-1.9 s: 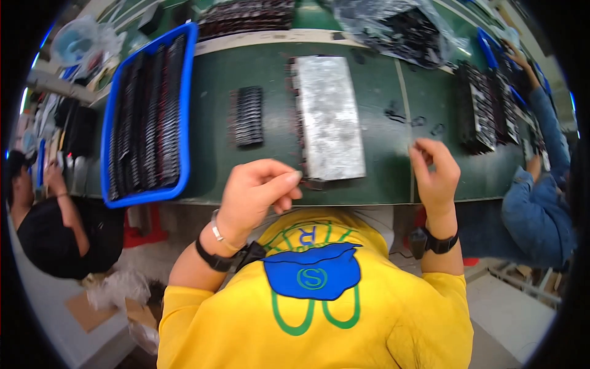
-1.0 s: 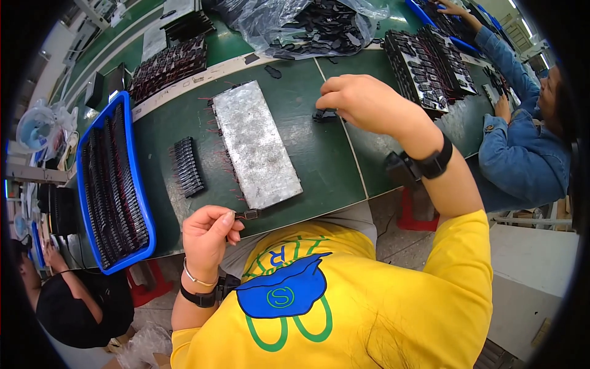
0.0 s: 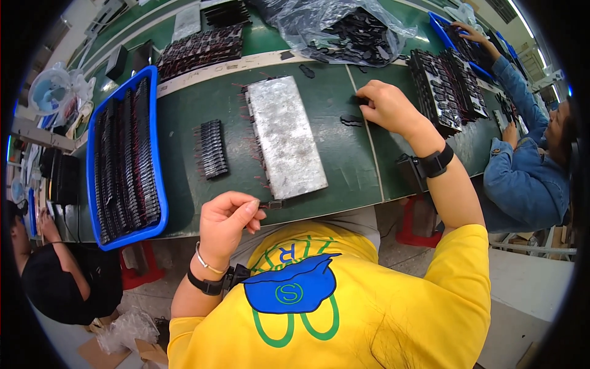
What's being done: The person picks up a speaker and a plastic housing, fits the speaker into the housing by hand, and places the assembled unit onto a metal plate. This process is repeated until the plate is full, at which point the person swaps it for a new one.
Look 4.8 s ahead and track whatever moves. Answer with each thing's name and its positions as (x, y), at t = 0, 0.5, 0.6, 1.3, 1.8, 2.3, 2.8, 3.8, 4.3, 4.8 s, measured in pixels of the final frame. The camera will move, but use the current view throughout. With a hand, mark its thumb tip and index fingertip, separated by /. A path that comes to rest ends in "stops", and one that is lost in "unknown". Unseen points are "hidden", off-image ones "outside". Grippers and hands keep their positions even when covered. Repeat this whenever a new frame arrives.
wired speaker in black housing: (274, 205) (290, 207) (289, 205) (284, 216) (282, 217) (279, 227) (285, 227) (290, 238) (226, 176) (224, 174)
black plastic housing cover: (360, 101) (310, 213) (292, 214) (282, 214) (280, 216) (277, 226) (284, 226) (290, 237) (226, 175) (224, 172)
left hand: (253, 202)/(256, 202) (257, 206)/(262, 206) (260, 205)/(266, 206) (257, 211)/(265, 214) (268, 228)/(268, 222) (263, 236)/(258, 228) (275, 238)/(271, 227) (278, 258)/(278, 251) (219, 191)/(214, 188) (288, 204)/(277, 179)
right hand: (366, 109)/(359, 98) (312, 222)/(301, 208) (299, 223)/(287, 210) (287, 224)/(277, 211) (291, 226)/(281, 211) (283, 241)/(277, 218) (288, 235)/(286, 227) (294, 257)/(299, 249) (375, 188)/(379, 188) (339, 209)/(345, 164)

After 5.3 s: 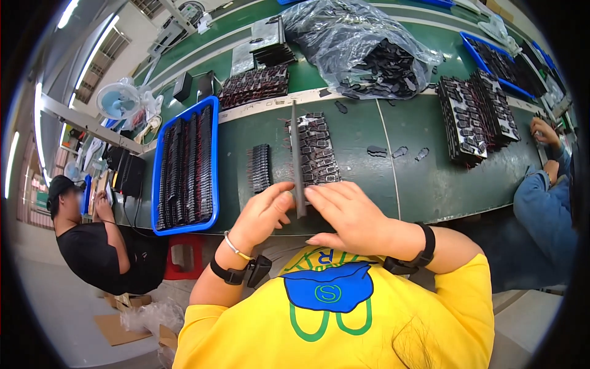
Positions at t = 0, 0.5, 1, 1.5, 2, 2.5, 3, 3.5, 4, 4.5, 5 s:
metal plate: (297, 157) (259, 159) (210, 29) (234, 30) (241, 45) (243, 60) hidden hidden hidden hidden hidden
wired speaker in black housing: hidden (315, 204) (315, 204) (315, 204) (315, 204) (315, 204) (307, 208) (303, 221) (304, 231) (310, 230) (309, 230)
left hand: (290, 196)/(291, 192) (248, 193)/(255, 187) (188, 48)/(180, 44) (226, 37)/(226, 40) (244, 58)/(241, 61) (241, 100)/(237, 96) (290, 232)/(288, 224) (290, 221)/(294, 214) (294, 229)/(297, 223) (292, 229)/(293, 220) (304, 237)/(304, 229)
right hand: (315, 242)/(309, 191) (359, 172)/(357, 151) (370, 138)/(371, 132) (364, 133)/(366, 130) (365, 137)/(367, 135) (359, 150)/(359, 146) (317, 216)/(310, 205) (312, 227)/(305, 221) (307, 238)/(302, 225) (311, 237)/(308, 224) (314, 238)/(308, 225)

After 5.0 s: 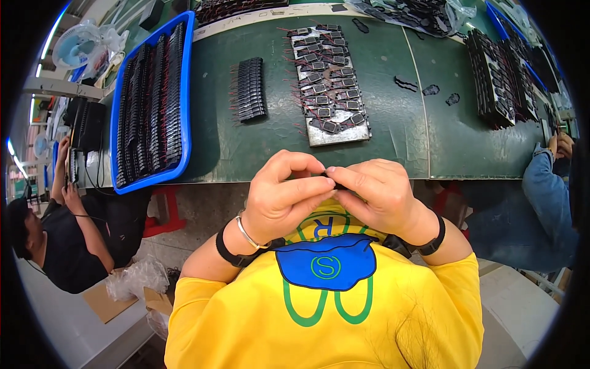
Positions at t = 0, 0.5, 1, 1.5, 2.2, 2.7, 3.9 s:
wired speaker in black housing: (332, 180) (330, 182) (333, 182) (349, 178) (338, 177) (344, 175) (338, 177)
black plastic housing cover: (406, 82) (406, 82) (406, 82) (406, 82) (406, 92) (448, 124) (450, 137)
left hand: (326, 191)/(329, 180) (319, 187)/(322, 173) (323, 174)/(329, 173) (329, 166)/(335, 172) (314, 161)/(321, 164) (322, 163)/(329, 164) (312, 165)/(320, 165)
right hand: (337, 192)/(334, 172) (342, 195)/(340, 182) (350, 192)/(347, 182) (365, 184)/(366, 167) (415, 94)/(407, 81) (455, 129)/(450, 125) (441, 151)/(444, 138)

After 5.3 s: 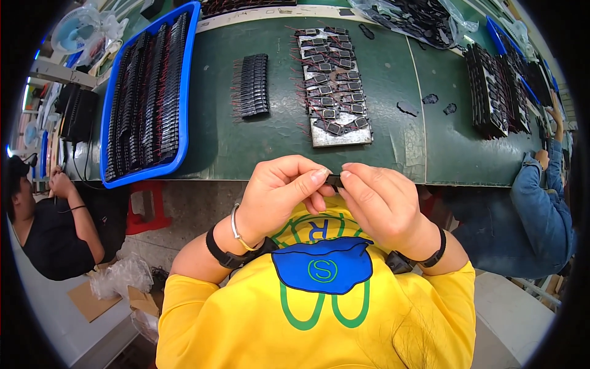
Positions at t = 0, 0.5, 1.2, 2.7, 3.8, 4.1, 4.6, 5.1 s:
wired speaker in black housing: (335, 183) (337, 186) (330, 199) (329, 195) (256, 117) stops
black plastic housing cover: (336, 179) (339, 183) (331, 197) (330, 194) (256, 116) stops
wired speaker in black housing: (333, 128) (333, 128) (333, 128) (333, 128) (332, 128) (332, 129) (325, 159) (328, 173)
left hand: (318, 173)/(328, 176) (324, 191)/(325, 179) (328, 202)/(324, 193) (318, 203)/(320, 190) (245, 122)/(242, 115) (263, 140)/(260, 130) (303, 154)/(308, 147) (318, 172)/(321, 162)
right hand: (353, 193)/(349, 175) (351, 190)/(353, 170) (338, 204)/(339, 190) (338, 204)/(341, 193) (346, 139)/(351, 124) (343, 137)/(347, 124) (336, 166)/(341, 151) (332, 181)/(334, 166)

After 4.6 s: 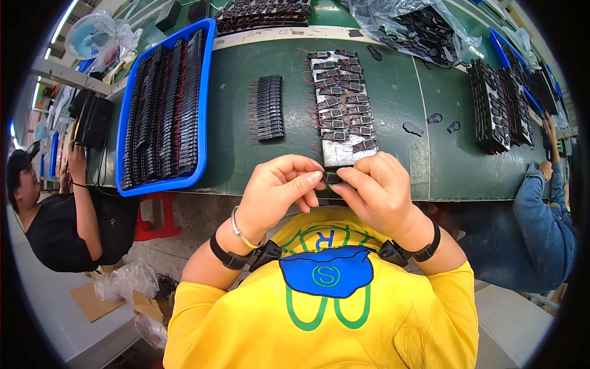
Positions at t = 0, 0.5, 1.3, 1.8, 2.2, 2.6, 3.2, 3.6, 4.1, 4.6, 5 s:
wired speaker in black housing: (333, 177) (338, 193) (330, 196) (338, 198) (349, 193) (344, 192) (346, 191) (341, 192) (337, 193) (331, 198) (330, 198)
black plastic housing cover: (413, 128) (413, 128) (413, 128) (413, 128) (413, 128) (413, 120) (424, 135) (420, 141) (341, 201) (337, 197) (331, 195)
left hand: (314, 175)/(318, 169) (327, 191)/(330, 182) (314, 193)/(322, 186) (328, 189)/(335, 191) (324, 180)/(329, 186) (319, 180)/(323, 184) (322, 180)/(326, 184) (317, 180)/(321, 183) (322, 182)/(330, 189) (317, 183)/(327, 188) (324, 200)/(325, 194)
right hand: (343, 186)/(347, 173) (339, 199)/(341, 186) (346, 203)/(341, 195) (354, 206)/(347, 197) (382, 180)/(388, 165) (419, 130)/(419, 118) (432, 145)/(435, 133) (419, 150)/(420, 139) (354, 211)/(355, 197) (345, 205)/(348, 192) (344, 201)/(345, 192)

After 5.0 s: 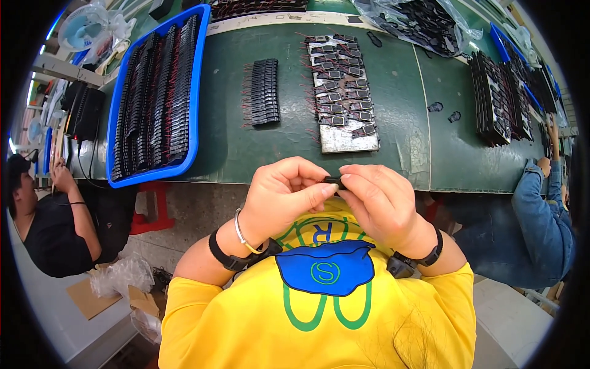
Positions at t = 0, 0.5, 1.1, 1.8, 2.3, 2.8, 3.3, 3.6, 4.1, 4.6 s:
wired speaker in black housing: (334, 184) (344, 197) (343, 203) (341, 198) (340, 198) (308, 173) (270, 123) stops
black plastic housing cover: (334, 181) (343, 194) (342, 201) (337, 194) (340, 196) (307, 172) (270, 122) stops
wired speaker in black housing: (336, 121) (336, 121) (336, 121) (336, 121) (336, 121) (336, 121) (336, 121) (341, 122) (317, 162) (329, 175)
left hand: (326, 186)/(328, 180) (329, 201)/(329, 188) (336, 209)/(334, 196) (334, 213)/(331, 192) (329, 208)/(329, 194) (295, 182)/(296, 171) (261, 131)/(259, 126) (262, 140)/(257, 130) (298, 154)/(305, 151) (317, 173)/(321, 164)
right hand: (348, 188)/(350, 178) (352, 206)/(351, 187) (350, 208)/(354, 195) (345, 207)/(343, 196) (344, 205)/(344, 192) (342, 195)/(346, 184) (370, 158)/(376, 148) (350, 130)/(354, 116) (329, 170)/(333, 154) (338, 186)/(340, 166)

